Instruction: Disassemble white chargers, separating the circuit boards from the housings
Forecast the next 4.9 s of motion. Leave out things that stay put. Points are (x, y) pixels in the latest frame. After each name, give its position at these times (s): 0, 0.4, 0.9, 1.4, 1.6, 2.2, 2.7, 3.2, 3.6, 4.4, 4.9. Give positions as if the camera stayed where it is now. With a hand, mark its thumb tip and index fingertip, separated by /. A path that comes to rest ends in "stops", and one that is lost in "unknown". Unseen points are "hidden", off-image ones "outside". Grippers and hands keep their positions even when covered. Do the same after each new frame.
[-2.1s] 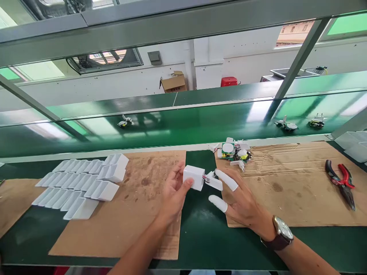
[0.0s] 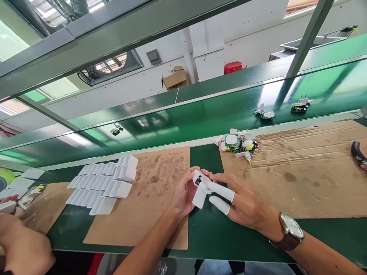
white charger housing: (200, 180) (200, 178) (199, 179) (199, 179) (199, 180) (198, 179) (200, 181) (206, 188) (203, 186) (204, 187) (197, 173)
circuit board with white plug: (200, 189) (198, 186) (196, 185) (195, 185) (195, 185) (199, 187) hidden hidden hidden hidden (211, 180)
left hand: (196, 172)/(199, 170) (195, 171)/(198, 169) (193, 171)/(196, 168) (193, 171)/(195, 168) (192, 170)/(195, 169) (190, 171)/(193, 167) (209, 190)/(192, 172) (211, 194)/(197, 185) (210, 194)/(194, 180) (211, 195)/(196, 184) (192, 173)/(189, 164)
right hand: (216, 197)/(209, 185) (221, 199)/(212, 200) (211, 212)/(216, 221) (213, 209)/(216, 219) (216, 209)/(217, 220) (217, 200)/(210, 189) (219, 192)/(208, 176) (218, 191)/(207, 176) (218, 191)/(208, 175) (218, 191)/(207, 174) (214, 188)/(211, 174)

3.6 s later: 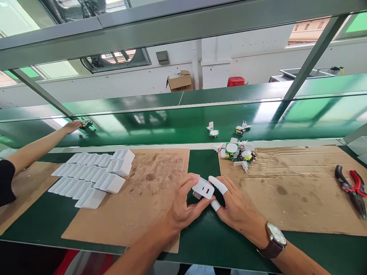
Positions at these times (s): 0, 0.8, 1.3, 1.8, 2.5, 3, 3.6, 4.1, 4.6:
white charger housing: (203, 188) (203, 190) (197, 175) (200, 183) (196, 189) (191, 185) (194, 185) (188, 178) (195, 184)
circuit board with white plug: hidden hidden (212, 183) (215, 185) (214, 196) (211, 190) (208, 190) (213, 189) (219, 196)
left hand: (208, 197)/(197, 181) (208, 199)/(199, 185) (194, 174)/(190, 165) (200, 180)/(201, 178) (202, 179)/(204, 187) (194, 174)/(197, 182) (195, 178)/(199, 184) (186, 171)/(191, 174) (204, 188)/(202, 179)
right hand: (216, 195)/(210, 178) (217, 195)/(210, 177) (213, 192)/(212, 178) (219, 190)/(215, 187) (218, 201)/(217, 206) (213, 196)/(215, 187) (219, 196)/(209, 185) (222, 192)/(214, 183) (233, 203)/(230, 192)

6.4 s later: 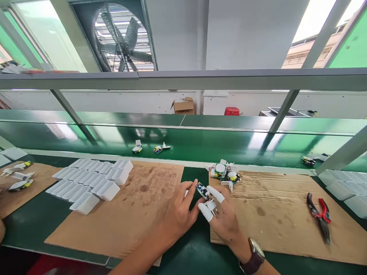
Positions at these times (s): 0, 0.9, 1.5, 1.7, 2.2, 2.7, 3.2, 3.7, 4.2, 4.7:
circuit board with white plug: (205, 194) (181, 187) (178, 191) (184, 194) (196, 206) (198, 208) (201, 211) (205, 213) (207, 216) (206, 217)
red and black pliers: (320, 216) (320, 216) (311, 211) (323, 217) (271, 217) (243, 226) (234, 210) (235, 212) stops
left hand: (198, 198)/(198, 181) (178, 187)/(184, 180) (177, 191)/(186, 181) (179, 192)/(189, 184) (194, 211)/(201, 191) (197, 214)/(203, 194) (200, 218)/(205, 196) (203, 221)/(208, 198) (207, 227)/(209, 199) (207, 228)/(209, 202)
right hand: (207, 202)/(207, 187) (288, 205)/(273, 190) (336, 226)/(314, 208) (334, 229)/(321, 215) (286, 232)/(275, 229) (242, 234)/(235, 236) (261, 227)/(241, 216) (258, 223)/(242, 217) (250, 218)/(241, 213) (250, 221)/(243, 219)

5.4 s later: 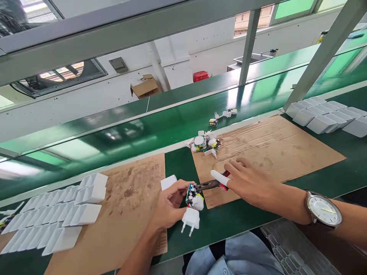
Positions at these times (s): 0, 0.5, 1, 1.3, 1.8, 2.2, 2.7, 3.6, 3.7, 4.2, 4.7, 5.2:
circuit board with white plug: (194, 202) (205, 205) (209, 211) (212, 213) (214, 212) (215, 214) (214, 215) (213, 212) (212, 211) (210, 209) (207, 206) (205, 202)
red and black pliers: (218, 183) (231, 185) (235, 197) (237, 199) (238, 199) (237, 203) (237, 202) (236, 199) (236, 197) (241, 199) (246, 179) (248, 171)
left hand: (197, 212)/(193, 187) (197, 206)/(203, 212) (201, 214)/(207, 233) (203, 220)/(207, 236) (207, 223)/(209, 232) (208, 224)/(215, 237) (212, 225)/(213, 231) (213, 221)/(214, 227) (210, 217)/(212, 226) (207, 215)/(209, 226) (201, 207)/(207, 221) (200, 203)/(208, 215)
right hand: (234, 178)/(223, 177) (255, 180)/(238, 181) (252, 186)/(235, 184) (252, 188)/(236, 188) (256, 190)/(241, 189) (251, 191)/(230, 189) (248, 189)/(235, 189) (244, 190)/(230, 186) (246, 188)/(232, 184) (255, 190)/(235, 185) (268, 180)/(241, 171) (268, 176)/(246, 167)

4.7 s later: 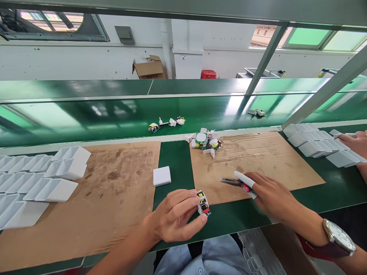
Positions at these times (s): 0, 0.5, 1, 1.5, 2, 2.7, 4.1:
circuit board with white plug: (203, 204) (200, 199) (195, 197) (197, 197) (197, 197) (198, 197) (201, 198)
red and black pliers: (241, 184) (244, 177) (224, 196) (226, 197) (229, 196) (228, 195) (229, 193)
left hand: (195, 204)/(202, 218) (193, 199)/(203, 212) (197, 202)/(205, 205) (199, 206)/(207, 207) (198, 205)/(208, 205) (200, 207)/(208, 204) (201, 209)/(209, 206)
right hand: (261, 189)/(238, 175) (262, 185)/(243, 173) (243, 198)/(230, 195) (246, 200)/(238, 201) (250, 199)/(232, 189) (248, 197)/(231, 188) (246, 189)/(229, 182)

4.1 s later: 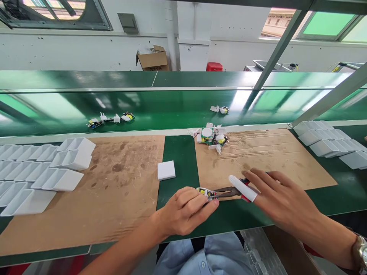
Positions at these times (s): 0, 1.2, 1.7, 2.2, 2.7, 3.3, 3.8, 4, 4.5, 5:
circuit board with white plug: (207, 194) (213, 203) (208, 194) (202, 192) (198, 189) (201, 195) (207, 180) (210, 172) (218, 163) (218, 159)
red and black pliers: (237, 190) (246, 189) (266, 159) (270, 165) (275, 159) stops
circuit board with white plug: (220, 110) (220, 110) (220, 110) (220, 110) (220, 110) (220, 110) (220, 110) (220, 110) (220, 110) (169, 102)
left hand: (207, 205)/(215, 203) (209, 208)/(218, 215) (199, 197)/(211, 204) (196, 192)/(203, 189) (193, 184)/(191, 181) (195, 190)/(196, 192) (185, 183)/(184, 175) (173, 172)/(173, 165) (166, 124)/(165, 113) (161, 115)/(158, 111)
right hand: (255, 187)/(237, 179) (257, 193)/(238, 183) (283, 166)/(270, 165) (260, 169)/(258, 156) (221, 181)/(211, 166) (215, 182)/(195, 173) (213, 175)/(206, 163) (219, 167)/(211, 156) (227, 159)/(217, 146) (228, 159)/(219, 145)

